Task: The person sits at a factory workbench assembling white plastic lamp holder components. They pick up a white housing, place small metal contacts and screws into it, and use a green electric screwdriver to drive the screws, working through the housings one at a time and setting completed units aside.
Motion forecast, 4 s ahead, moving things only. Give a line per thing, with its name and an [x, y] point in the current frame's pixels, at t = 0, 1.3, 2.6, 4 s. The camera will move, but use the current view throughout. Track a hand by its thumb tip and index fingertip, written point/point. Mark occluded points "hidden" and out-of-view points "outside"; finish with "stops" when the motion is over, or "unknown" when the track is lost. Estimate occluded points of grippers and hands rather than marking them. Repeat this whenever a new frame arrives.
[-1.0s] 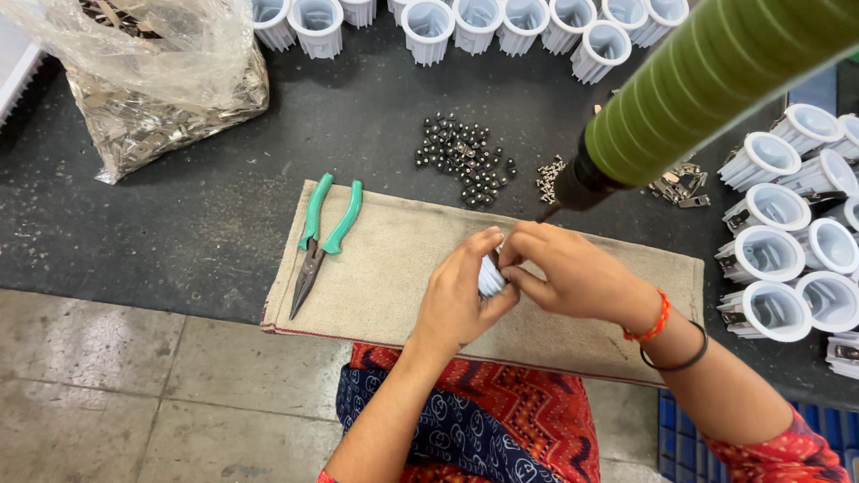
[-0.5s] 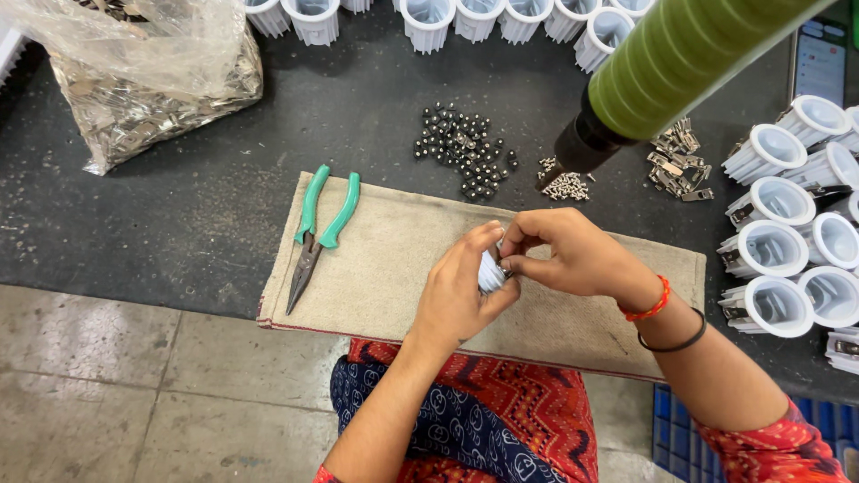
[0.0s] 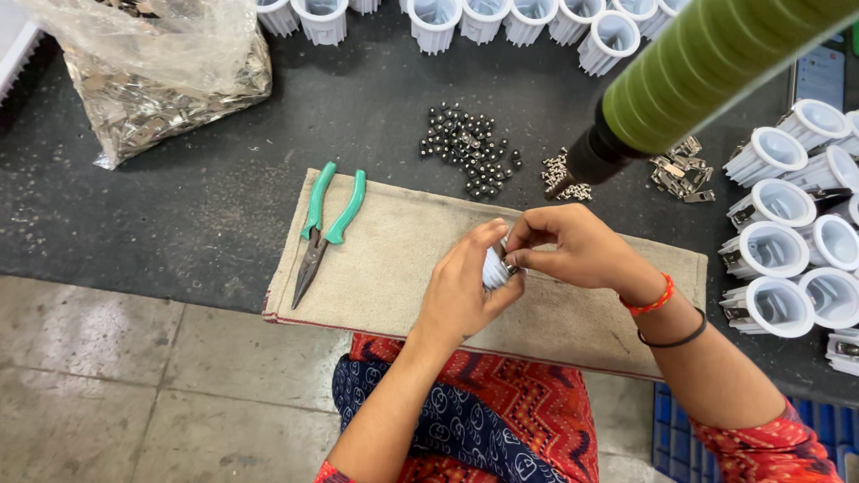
green electric screwdriver: [698, 74] [702, 90] [691, 207] [649, 212]
right hand: [517, 258]/[513, 251] [693, 130]/[700, 109] [665, 198]/[698, 170] [642, 217]/[687, 174]

